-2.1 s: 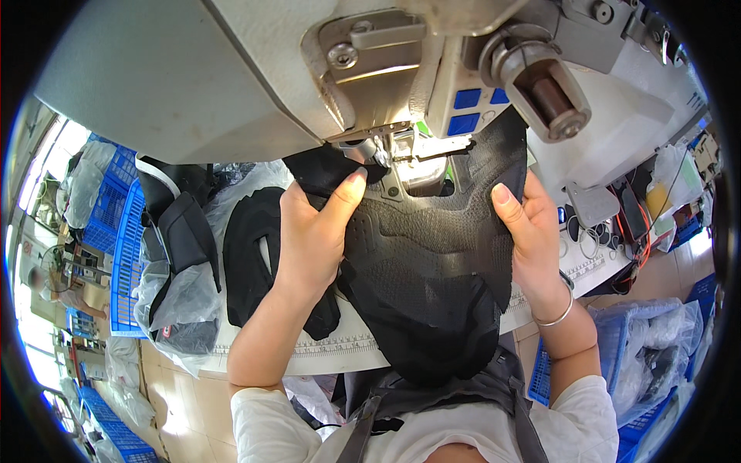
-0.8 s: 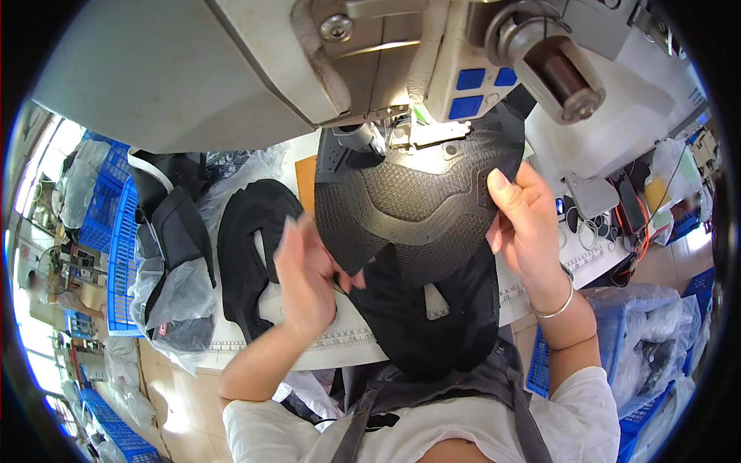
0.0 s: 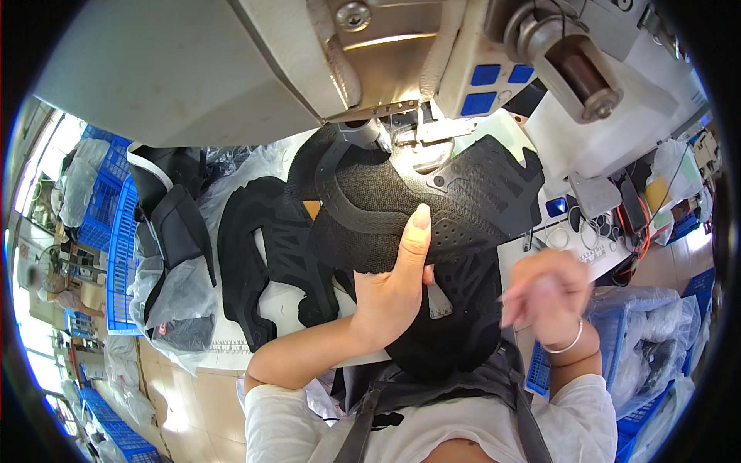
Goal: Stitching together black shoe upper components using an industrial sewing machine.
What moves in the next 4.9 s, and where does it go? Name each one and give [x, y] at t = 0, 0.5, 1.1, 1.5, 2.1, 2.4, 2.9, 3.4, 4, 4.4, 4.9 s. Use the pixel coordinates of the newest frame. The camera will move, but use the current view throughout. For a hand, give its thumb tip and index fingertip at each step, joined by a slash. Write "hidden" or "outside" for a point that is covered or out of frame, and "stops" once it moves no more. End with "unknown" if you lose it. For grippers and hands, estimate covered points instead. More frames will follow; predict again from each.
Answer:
black shoe upper: [405, 208] [427, 205] [424, 195] [421, 198] [421, 205] [415, 212] [385, 220] [368, 207] [357, 186] [355, 185] [347, 181]
left hand: [419, 216]/[429, 235] [404, 208]/[408, 217] [398, 195]/[400, 210] [387, 185]/[392, 211] [406, 201]/[435, 239] [462, 280]/[471, 271] [377, 265]/[388, 243] [364, 247]/[366, 236] [353, 200]/[359, 195] [345, 171]/[353, 182] [342, 160]/[345, 153]
right hand: [537, 272]/[513, 289] [512, 162]/[499, 144] [510, 154]/[497, 134] [508, 160]/[496, 141] [511, 200]/[499, 172] [504, 236]/[490, 190] [516, 225]/[525, 181] [543, 227]/[531, 204] [529, 192]/[510, 179] [521, 167]/[500, 156] [519, 156]/[497, 144]

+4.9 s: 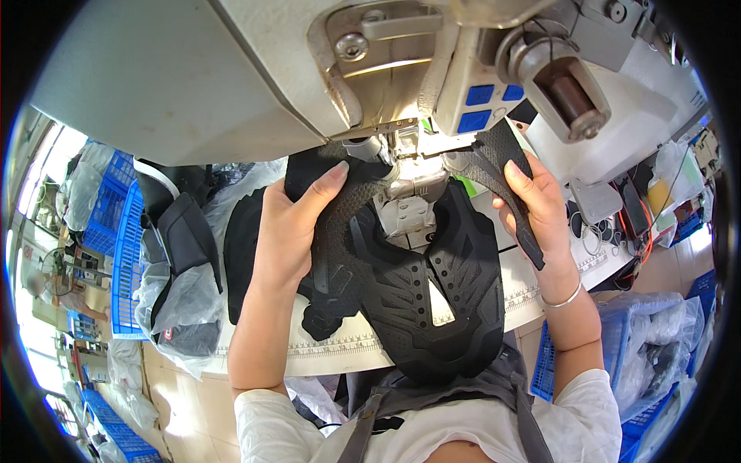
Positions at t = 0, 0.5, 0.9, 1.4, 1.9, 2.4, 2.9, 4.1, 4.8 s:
black shoe upper: [347, 191] [276, 163] [282, 252] stops
black shoe upper: [431, 307] [431, 307] [431, 307] [438, 303] [454, 308] [410, 304] [434, 275] [425, 240] [424, 199]
left hand: [342, 171]/[345, 164] [267, 146]/[263, 123] [233, 279]/[219, 258] [428, 354]/[411, 301] [414, 363]/[394, 330] [364, 278]/[369, 250] [374, 225]/[378, 208] [364, 180]/[373, 172] [343, 137]/[343, 128]
right hand: [514, 163]/[493, 152] [469, 107]/[448, 100] [483, 266]/[501, 228] [488, 265]/[511, 221] [511, 264]/[508, 236] [515, 228]/[502, 206] [513, 236]/[517, 172] [510, 202]/[492, 177] [495, 154]/[473, 133]

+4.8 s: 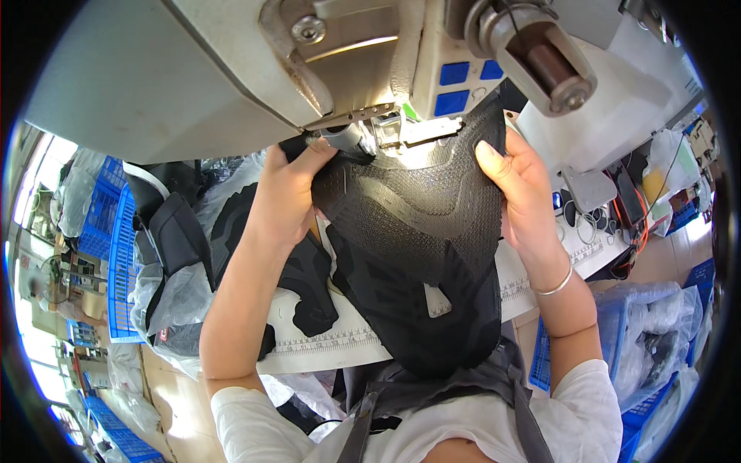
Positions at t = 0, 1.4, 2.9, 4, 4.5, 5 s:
black shoe upper: [411, 191] [408, 197] [412, 204] [406, 204] [406, 219] [365, 225]
left hand: [328, 130]/[328, 121] [439, 238]/[441, 223] [379, 202]/[382, 197] [349, 186]/[370, 209] [449, 259]/[465, 261] [356, 250]/[376, 239]
right hand: [484, 144]/[461, 122] [469, 220]/[453, 228] [502, 154]/[485, 129] [497, 171]/[481, 144] [490, 245]/[481, 189] [513, 207]/[519, 168]

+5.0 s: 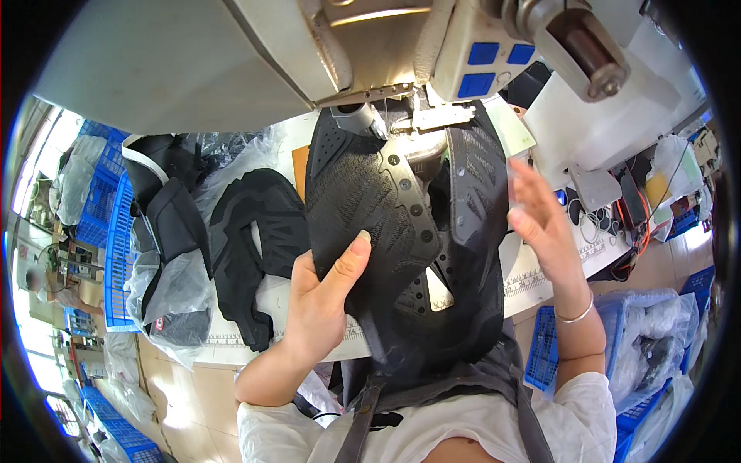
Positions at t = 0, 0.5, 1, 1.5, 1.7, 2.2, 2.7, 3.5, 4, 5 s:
black shoe upper: [370, 214] [360, 192] [353, 177] [345, 177] [343, 177] [332, 173] [256, 231] [248, 240] stops
black shoe upper: [440, 324] [440, 324] [440, 324] [440, 324] [440, 324] [440, 324] [440, 324] [440, 324] [450, 296] [421, 258]
left hand: [362, 239]/[382, 229] [357, 216]/[360, 207] [351, 184]/[357, 181] [342, 159]/[345, 159] [340, 144]/[343, 143] [324, 132]/[332, 133] [208, 264]/[213, 265] [362, 305]/[342, 269] [407, 319]/[382, 274] [351, 194]/[363, 182]
right hand: [521, 202]/[527, 162] [538, 209]/[527, 179] [529, 174]/[509, 154] [519, 152]/[494, 133] [517, 145]/[494, 127] [508, 127]/[486, 117] [498, 143]/[481, 134] [479, 241]/[500, 229] [475, 283]/[483, 237] [517, 206]/[491, 172]

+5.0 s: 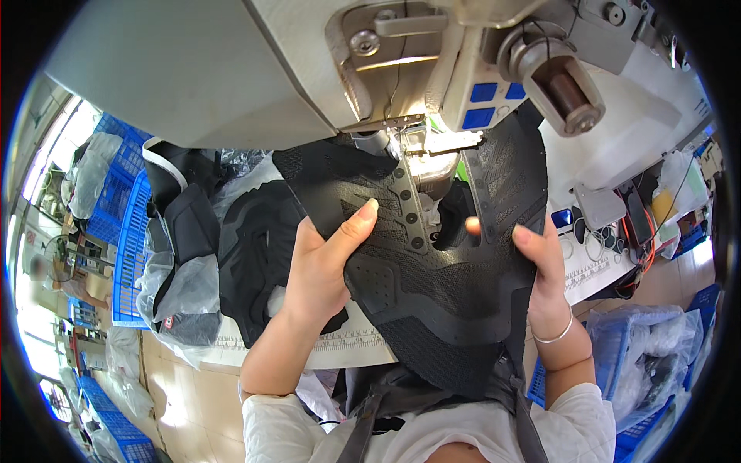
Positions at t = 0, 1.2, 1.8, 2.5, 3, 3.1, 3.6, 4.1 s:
black shoe upper: [428, 266] [436, 259] [434, 239] [431, 206] [425, 192] [422, 193] [427, 203] [416, 208]
left hand: [367, 207]/[379, 197] [383, 231]/[370, 201] [386, 210]/[373, 185] [371, 163]/[363, 145] [363, 144]/[367, 122] [343, 132]/[344, 119] [420, 301]/[424, 280] [412, 217]/[424, 221]
right hand: [521, 223]/[498, 191] [513, 249]/[507, 214] [516, 219]/[504, 196] [501, 179]/[486, 156] [495, 167]/[476, 143] [498, 164]/[481, 145] [487, 215]/[474, 221] [490, 311]/[480, 315]

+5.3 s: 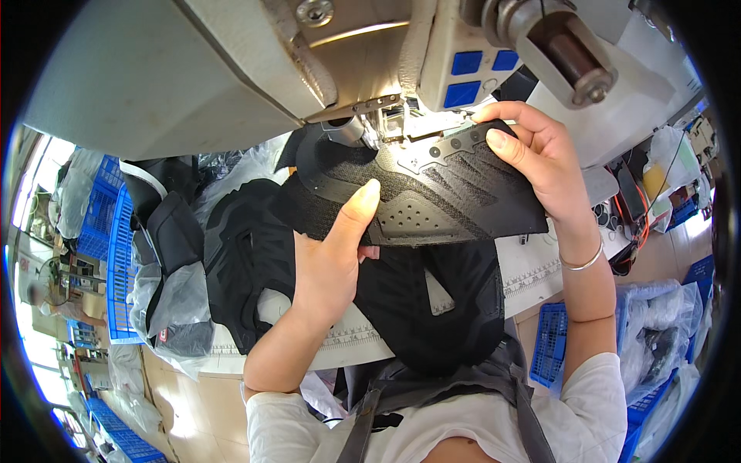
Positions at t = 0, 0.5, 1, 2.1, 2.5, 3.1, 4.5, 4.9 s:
black shoe upper: [411, 194] [406, 193] [413, 200] [361, 211] [357, 201] [344, 190] [219, 224] [268, 258]
left hand: [368, 191]/[371, 186] [358, 176]/[364, 178] [423, 237]/[447, 267] [348, 236]/[356, 231] [344, 215]/[349, 210] [332, 179]/[338, 179] [210, 252]/[211, 242] [224, 284]/[192, 268]
right hand: [494, 134]/[480, 123] [493, 141]/[482, 128] [499, 175]/[485, 153] [532, 224]/[520, 198] [525, 204]/[511, 188] [514, 172]/[494, 159] [487, 168]/[473, 159] [477, 265]/[498, 210]

